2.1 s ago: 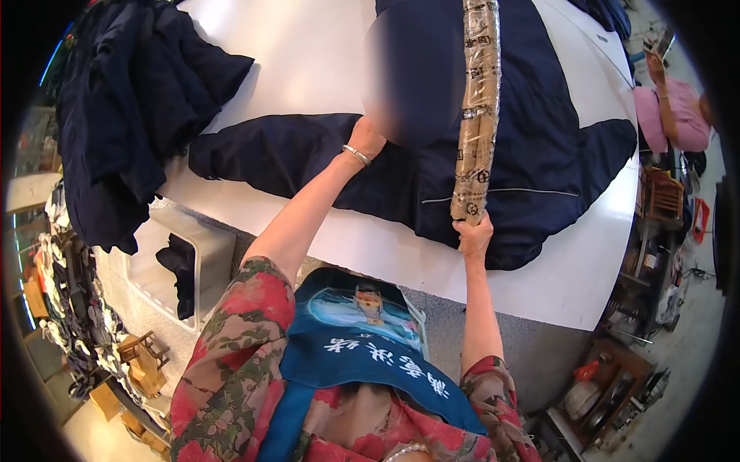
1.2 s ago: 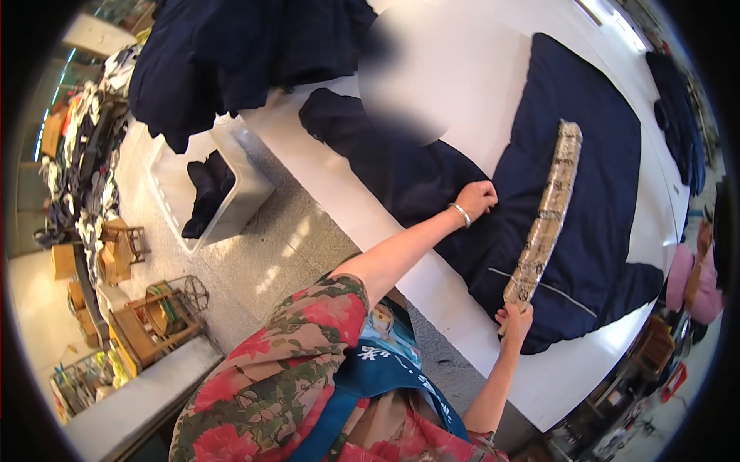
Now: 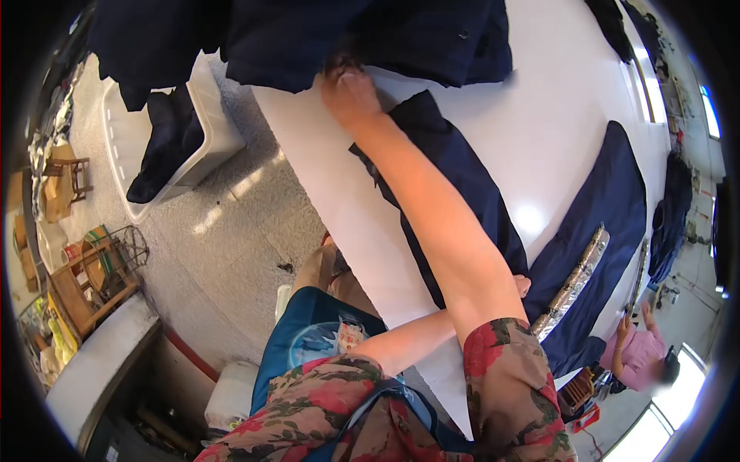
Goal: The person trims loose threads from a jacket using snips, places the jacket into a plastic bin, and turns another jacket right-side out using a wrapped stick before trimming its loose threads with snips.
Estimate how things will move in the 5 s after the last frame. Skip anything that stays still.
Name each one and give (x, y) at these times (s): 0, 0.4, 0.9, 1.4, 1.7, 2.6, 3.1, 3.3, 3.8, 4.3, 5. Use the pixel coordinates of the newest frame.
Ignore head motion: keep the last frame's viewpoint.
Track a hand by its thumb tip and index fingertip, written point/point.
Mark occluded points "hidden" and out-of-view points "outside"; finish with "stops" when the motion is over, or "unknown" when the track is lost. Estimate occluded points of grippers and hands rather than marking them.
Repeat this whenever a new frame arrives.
navy jacket with reflective stripe: (563, 260) (545, 280) (538, 282) (535, 275) (536, 274) (548, 283) stops
blue-green thread snips: (342, 67) (389, 230) (515, 320) (511, 297) (513, 291) (548, 270) (535, 257) (556, 260) (530, 250) (557, 262) (477, 278)
left hand: (521, 293)/(519, 292) (516, 282)/(513, 282) (513, 278)/(511, 278) (509, 270)/(507, 271) (510, 268)/(506, 269) (223, 196)/(220, 205) (427, 291)/(423, 287) (421, 291)/(417, 288) (485, 288)/(499, 279) (470, 281)/(487, 268) (326, 256)/(327, 253)
right hand: (328, 82)/(332, 69) (408, 237)/(387, 217) (518, 313)/(505, 301) (517, 289)/(501, 285) (518, 280)/(503, 281) (537, 265)/(540, 265) (525, 261)/(529, 260) (533, 262)/(539, 260) (528, 255)/(529, 255) (536, 258)/(542, 259) (467, 278)/(462, 276)

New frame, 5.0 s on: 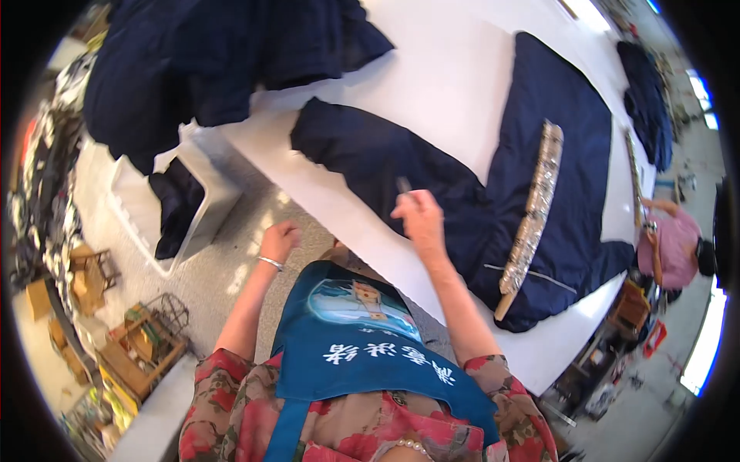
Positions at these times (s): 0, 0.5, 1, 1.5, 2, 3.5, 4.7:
navy jacket with reflective stripe: (520, 196) (520, 196) (520, 196) (531, 195) (536, 198) (526, 185) (518, 194)
blue-green thread snips: (405, 191) (374, 144) (347, 152) (350, 129) (359, 126) (398, 128) (358, 141)
left hand: (298, 234)/(299, 232) (277, 137)/(277, 131) (266, 131)/(269, 132) (321, 108)/(320, 109) (319, 111)/(323, 117) (366, 131)/(365, 139) (278, 191)/(281, 195)
right hand: (401, 198)/(402, 201) (383, 150)/(384, 146) (358, 156)/(361, 154) (362, 130)/(365, 131) (368, 129)/(376, 126) (405, 135)/(411, 134) (365, 145)/(376, 137)

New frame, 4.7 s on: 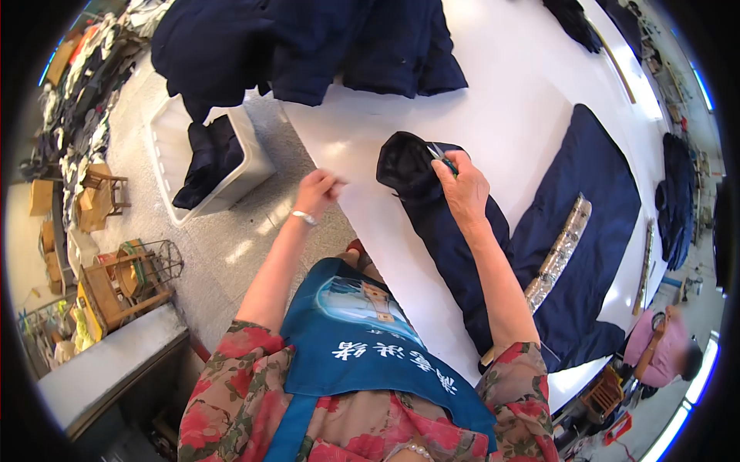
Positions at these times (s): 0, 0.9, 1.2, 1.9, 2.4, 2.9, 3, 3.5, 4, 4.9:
tape-wrapped wooden stick: (553, 268) (553, 268) (546, 279) (557, 269) (564, 272) (634, 338) (630, 352) (492, 254) (494, 262) (473, 243)
blue-green thread snips: (442, 158) (318, 128) (321, 113) (329, 80) stops
left hand: (335, 178)/(337, 183) (323, 140)/(320, 139) (329, 111)/(317, 106) (359, 141)/(356, 141) (455, 141)/(450, 114) (470, 180)/(489, 170) (472, 175)/(488, 166) (461, 161)/(471, 151) (452, 159)/(462, 151) (422, 198)/(430, 170)
right hand: (438, 163)/(449, 161) (508, 246)/(523, 237) (519, 313)/(532, 311) (498, 327)/(521, 341) (502, 331)/(506, 334) (505, 353)/(518, 348) (490, 350)/(495, 346) (423, 339)/(429, 332) (425, 347)/(431, 342) (437, 328)/(445, 329)

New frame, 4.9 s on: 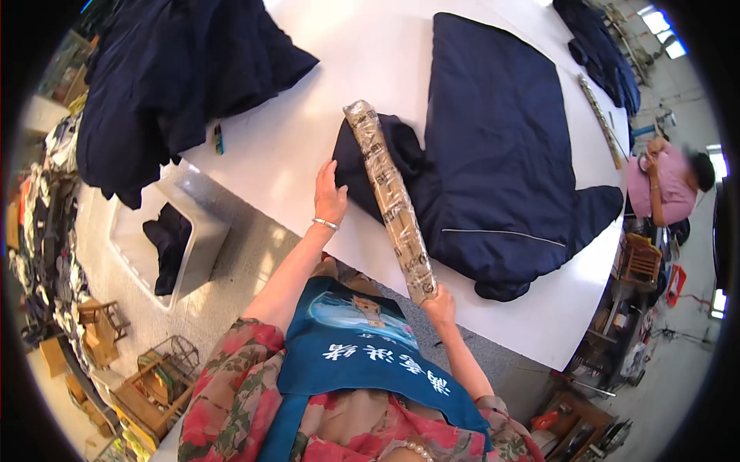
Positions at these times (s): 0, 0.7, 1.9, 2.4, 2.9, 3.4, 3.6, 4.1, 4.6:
navy jacket with reflective stripe: (486, 158) (507, 156) (498, 162) (506, 120) (501, 117) (500, 116) (504, 118) (512, 134) (507, 130)
tape-wrapped wooden stick: (391, 202) (487, 165) (537, 262) (524, 205) (570, 184) (504, 227) (539, 231) (515, 275) (511, 270)
left hand: (343, 188)/(334, 161) (335, 109)/(335, 88) (485, 235)/(492, 230) (507, 135)/(502, 133) (487, 142)/(477, 133) (478, 141)/(481, 139) (485, 136)/(482, 138) (497, 167)/(495, 150) (495, 154)/(494, 153)
right hand: (423, 295)/(433, 293) (458, 271)/(464, 263) (462, 337)/(471, 334) (486, 299)/(494, 294) (497, 282)/(502, 277) (461, 330)/(470, 329) (476, 347)/(485, 344) (462, 364)/(471, 365) (451, 365)/(459, 359)

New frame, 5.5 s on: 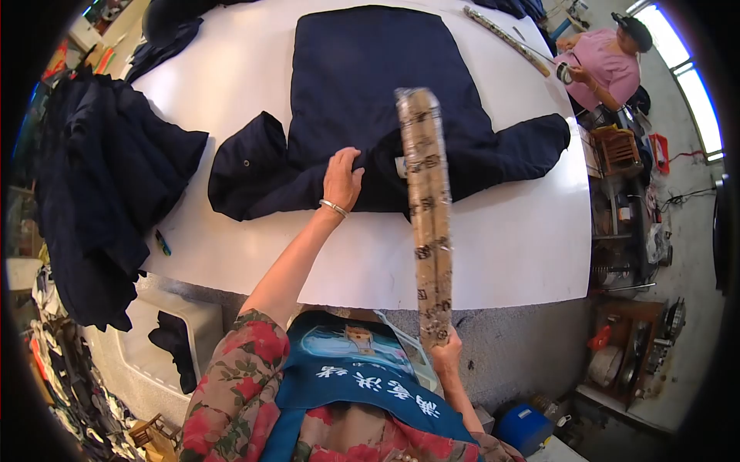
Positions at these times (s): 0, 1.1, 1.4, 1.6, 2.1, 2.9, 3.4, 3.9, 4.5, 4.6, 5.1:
navy jacket with reflective stripe: (379, 115) (389, 151) (407, 139) (407, 139) (405, 128) (392, 125) (391, 125) (372, 157) stops
tape-wrapped wooden stick: (428, 214) (448, 188) (456, 190) (520, 184) (543, 248) (534, 245) (525, 236) (429, 149) (414, 176) (408, 159) (408, 159)
blue-green thread snips: (163, 243) (163, 243) (163, 243) (163, 243) (163, 243) (163, 243) (163, 243) (163, 243) (158, 251) (163, 252) (209, 251)
left hand: (359, 165)/(355, 149) (293, 247)/(305, 244) (349, 211)/(361, 208) (453, 180)/(454, 176) (499, 142)/(497, 140) (491, 137)/(492, 138) (497, 125)/(497, 128) (346, 218)/(346, 220) (166, 258)/(153, 258) (170, 259)/(159, 260) (204, 253)/(202, 243)
right hand: (425, 335)/(435, 328) (451, 302)/(460, 296) (454, 305)/(461, 293) (474, 293)/(482, 281) (476, 329)/(485, 322) (476, 324)/(482, 316) (475, 322)/(481, 314) (433, 267)/(438, 259) (426, 284)/(436, 274) (440, 284)/(449, 276) (367, 265)/(369, 255)

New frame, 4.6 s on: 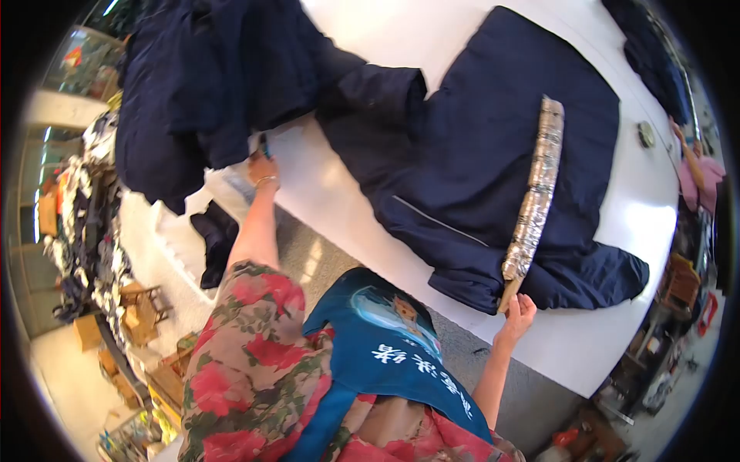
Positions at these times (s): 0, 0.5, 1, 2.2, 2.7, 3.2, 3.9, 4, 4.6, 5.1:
navy jacket with reflective stripe: (497, 171) (497, 171) (497, 171) (504, 132) (503, 131) (504, 129) (502, 130) (502, 131) (498, 151) (498, 151)
blue-green thread snips: (264, 148) (320, 166) (551, 240) (605, 218) (605, 218) (602, 215) (603, 214) (602, 213) (608, 309) (596, 316)
left hand: (271, 158)/(259, 153) (316, 168)/(318, 158) (527, 244)/(530, 241) (601, 207)/(600, 204) (604, 211)/(602, 207) (603, 209)/(601, 205) (606, 208)/(604, 205) (607, 209)/(604, 205) (519, 176)/(513, 180) (338, 256)/(336, 259)
right hand: (515, 297)/(522, 294) (482, 253)/(485, 245) (540, 239)/(533, 227) (606, 223)/(599, 227) (606, 220)/(597, 224) (603, 219)/(594, 222) (604, 216)/(597, 219) (603, 215)/(597, 218) (607, 308)/(606, 312) (595, 316)/(597, 320)

